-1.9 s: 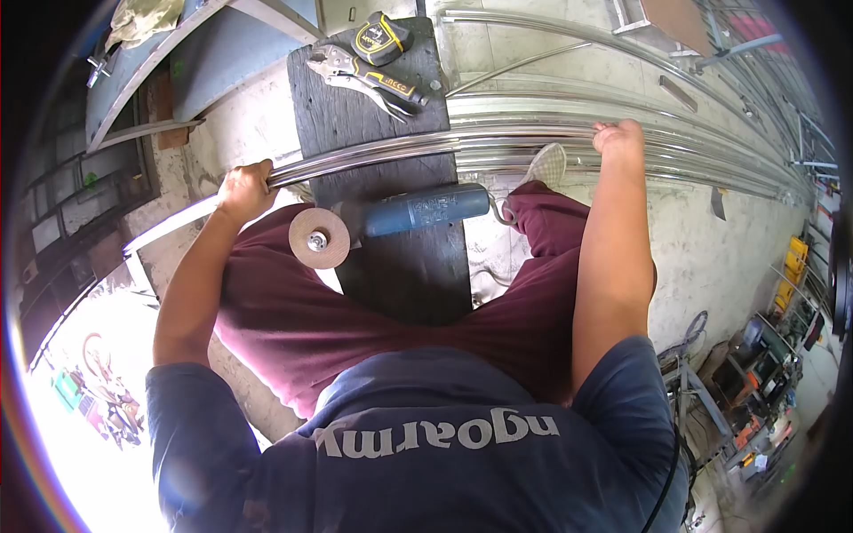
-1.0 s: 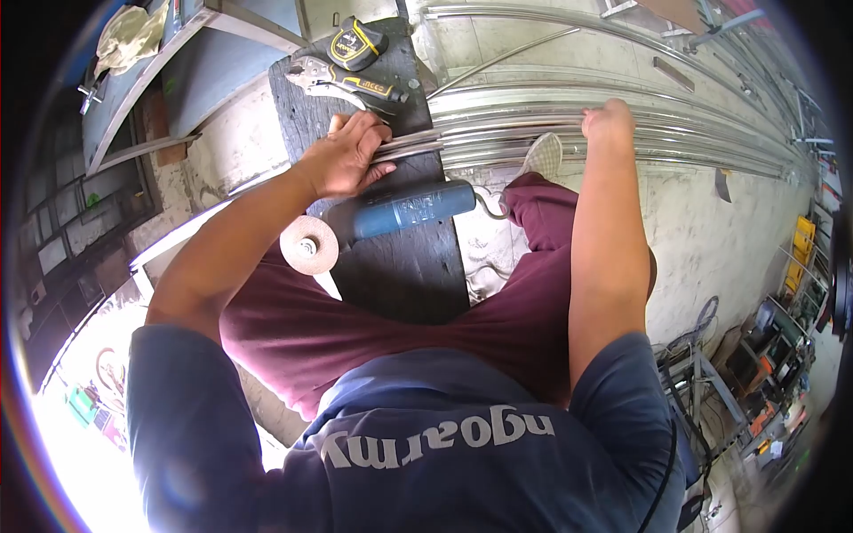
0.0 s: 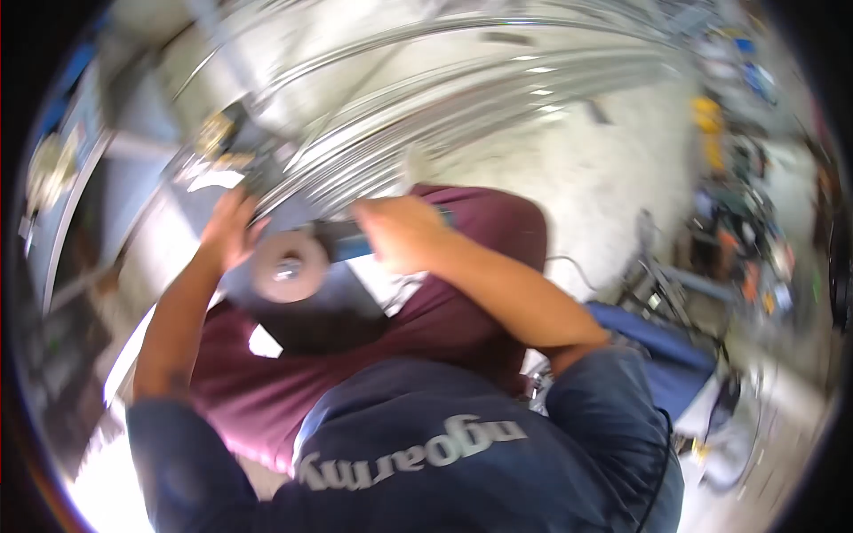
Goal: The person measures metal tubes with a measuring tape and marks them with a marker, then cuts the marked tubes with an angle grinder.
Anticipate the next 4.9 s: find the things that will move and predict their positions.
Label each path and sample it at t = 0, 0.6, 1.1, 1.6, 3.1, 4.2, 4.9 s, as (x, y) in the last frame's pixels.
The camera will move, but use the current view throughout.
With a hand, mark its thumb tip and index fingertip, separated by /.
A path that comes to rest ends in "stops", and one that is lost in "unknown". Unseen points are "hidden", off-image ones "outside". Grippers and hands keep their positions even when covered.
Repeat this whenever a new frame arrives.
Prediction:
blue angle grinder: (349, 243) (401, 176) (381, 219) (374, 228) (433, 135) (488, 174) (333, 161)
long shiny metal tube: (253, 207) (256, 206) (235, 225) (232, 226) (235, 236) (258, 194) (258, 194)
long shiny metal tube: (257, 215) (261, 213) (238, 233) (236, 234) (239, 242) (267, 202) (267, 202)
power plug and extension socket: hidden hidden hidden hidden (544, 297) (544, 297) (521, 306)
left hand: (260, 221)/(255, 197) (272, 220)/(250, 201) (271, 216)/(251, 201) (272, 216)/(252, 201) (259, 215)/(237, 202) (543, 261)/(524, 225) (390, 158)/(368, 159)
right hand: (381, 248)/(365, 216) (386, 191)/(382, 167) (362, 216)/(362, 174) (361, 183)/(357, 198) (478, 97)/(484, 101) (550, 225)/(545, 171) (517, 305)/(526, 308)

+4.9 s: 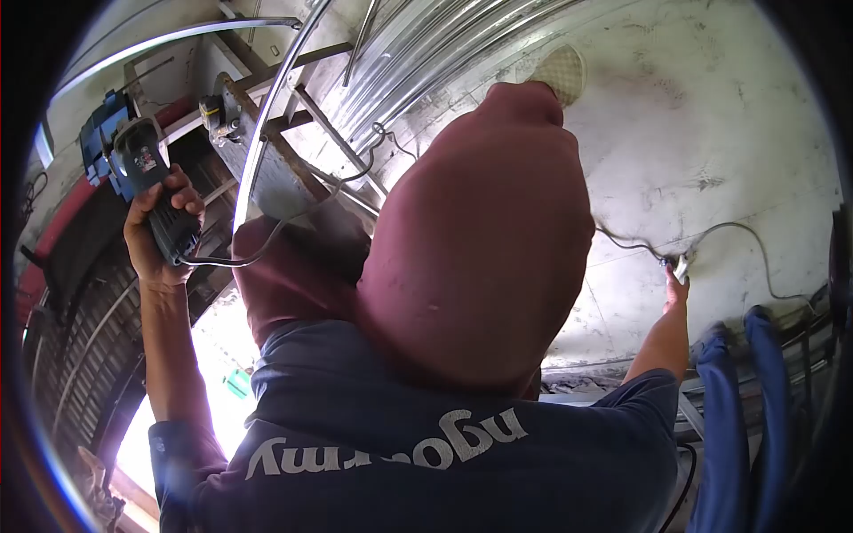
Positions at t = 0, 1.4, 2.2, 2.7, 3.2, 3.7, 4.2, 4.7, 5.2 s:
blue angle grinder: (155, 191) (188, 171) (194, 373) (166, 351) (208, 160) (199, 156) (257, 180) (266, 189) (278, 175)
long shiny metal tube: (263, 120) (263, 120) (263, 120) (263, 120) (258, 163) (257, 165) (255, 171) stops
long shiny metal tube: (269, 124) (269, 124) (269, 124) (269, 124) (261, 168) (261, 170) (258, 175) stops
power plug and extension socket: (677, 264) (689, 125) (651, 223) hidden hidden hidden hidden hidden hidden
left hand: (153, 188)/(178, 166) (190, 194)/(217, 156) (206, 385)/(204, 347) (213, 410)/(231, 374) (264, 145)/(242, 129) (268, 146)/(257, 127) (261, 145)/(250, 131) stops
right hand: (666, 262)/(682, 270) (678, 116)/(699, 126) (693, 223)/(707, 212) (150, 347)/(157, 325) (181, 155)/(201, 125) (177, 155)/(194, 126) (228, 161)/(251, 155) (231, 158)/(266, 151) (244, 151)/(280, 123)

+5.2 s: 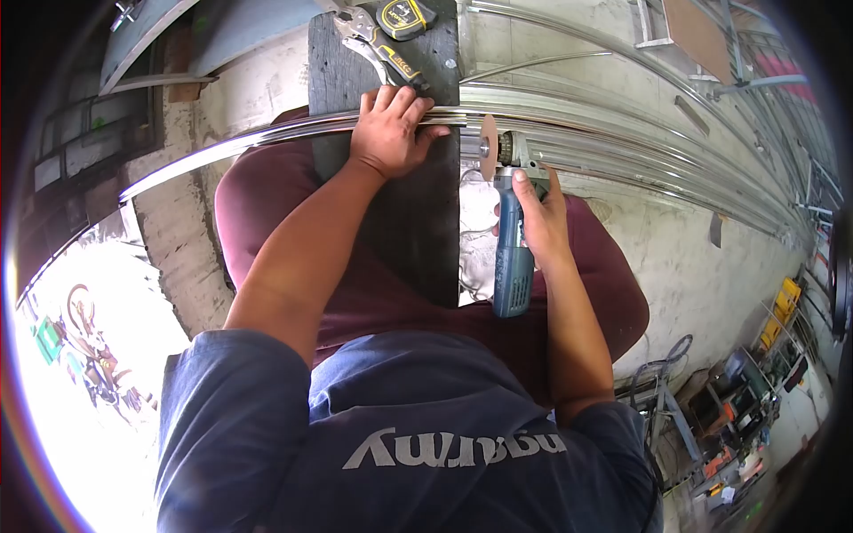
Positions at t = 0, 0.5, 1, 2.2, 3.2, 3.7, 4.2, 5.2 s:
right hand: (516, 170)/(521, 164) (502, 168)/(511, 166) (500, 165)/(506, 162) (497, 163)/(503, 164) (499, 166)/(505, 168) (498, 164)/(505, 165) (495, 164)/(502, 172) (512, 167)/(515, 167)

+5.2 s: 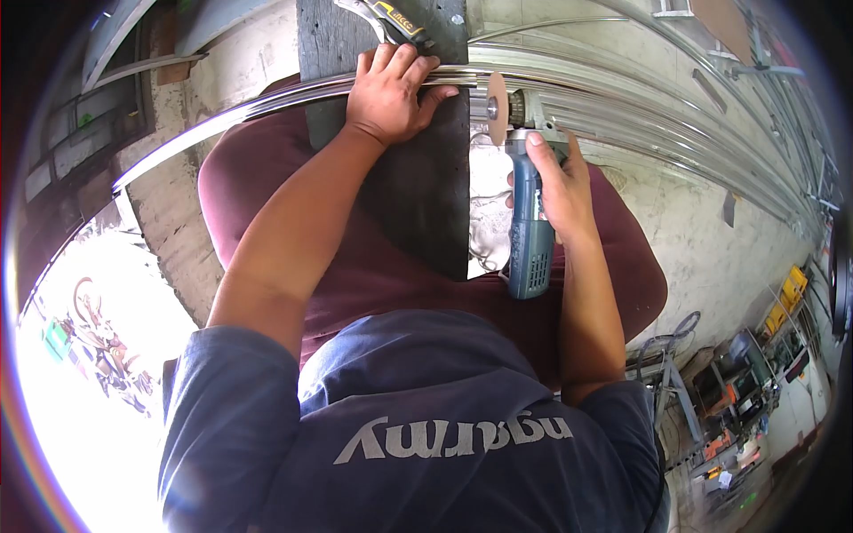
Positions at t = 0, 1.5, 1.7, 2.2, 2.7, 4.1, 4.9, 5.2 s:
long shiny metal tube: (320, 83) (336, 80) (333, 80) (335, 79) stops
long shiny metal tube: (320, 92) (335, 91) stops
left hand: (452, 90)/(435, 60) (456, 88)/(453, 59) stops
right hand: (530, 133)/(532, 132) (522, 128)/(525, 129) (520, 127)/(524, 128) (519, 126)/(522, 129) (520, 123)/(534, 127) stops

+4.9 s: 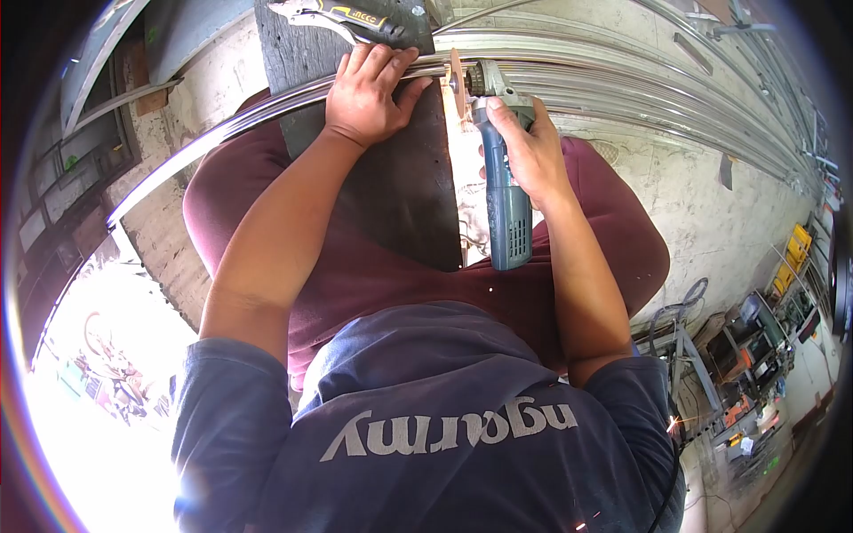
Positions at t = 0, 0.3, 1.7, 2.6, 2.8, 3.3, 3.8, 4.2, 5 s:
blue angle grinder: (505, 164) (505, 164) (506, 164) (506, 163) (504, 164) (544, 160) (540, 163) (532, 166) (514, 172)
long shiny metal tube: (304, 87) (305, 86) (303, 86) (302, 87) (302, 87) (298, 89) (273, 108) (269, 129) (271, 137)
long shiny metal tube: (304, 97) (305, 96) (304, 97) (302, 97) (303, 97) (297, 99) (276, 115) (273, 135) (275, 156)
left hand: (422, 78)/(417, 49) (422, 78)/(417, 49) (425, 79)/(416, 52) (424, 80)/(418, 52) (423, 80)/(419, 51) (425, 81)/(419, 51) (417, 84)/(402, 53) (402, 122)/(400, 79) (415, 143)/(393, 89)
right hand: (490, 101)/(498, 108) (489, 101)/(499, 108) (488, 101)/(498, 109) (486, 99)/(494, 107) (482, 103)/(496, 113) (521, 133)/(532, 109) (520, 136)/(521, 118) (509, 140)/(525, 104) (488, 156)/(525, 93)

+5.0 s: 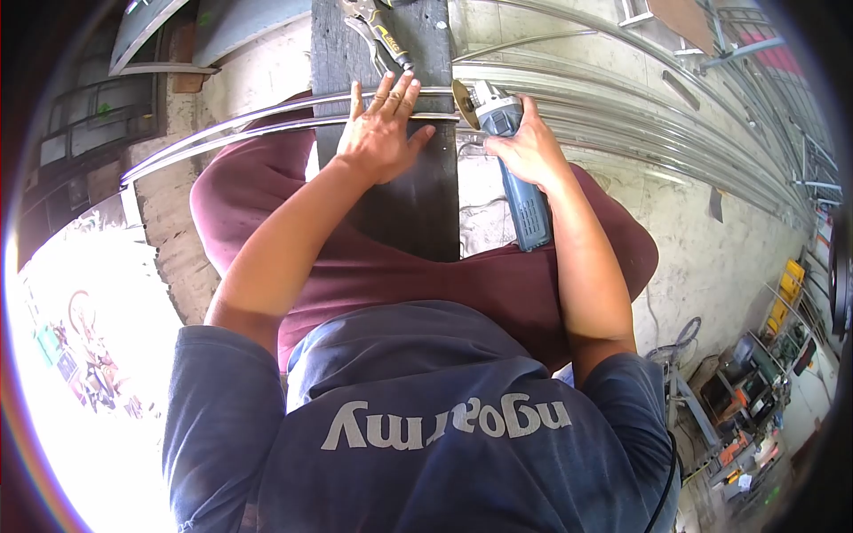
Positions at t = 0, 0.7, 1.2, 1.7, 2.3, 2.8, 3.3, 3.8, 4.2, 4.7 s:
blue angle grinder: (512, 163) (516, 155) (568, 139) (660, 194) (631, 178) (550, 171) (527, 164) (517, 150) (563, 157) (608, 119)
long shiny metal tube: (307, 103) (308, 78) (69, 104) outside (403, 62) (346, 81) (330, 74) (336, 50) (309, 64) (254, 231)
long shiny metal tube: (304, 124) (286, 119) stops
left hand: (427, 129)/(414, 82) (406, 61)/(393, 19) unknown
right hand: (489, 143)/(523, 97) (498, 132)/(542, 104) (563, 108)/(589, 102) (686, 167)/(684, 167) (645, 145)/(653, 146) (539, 145)/(573, 116) (510, 140)/(550, 111) (506, 130)/(545, 108) (582, 125)/(561, 126) (614, 123)/(585, 112)

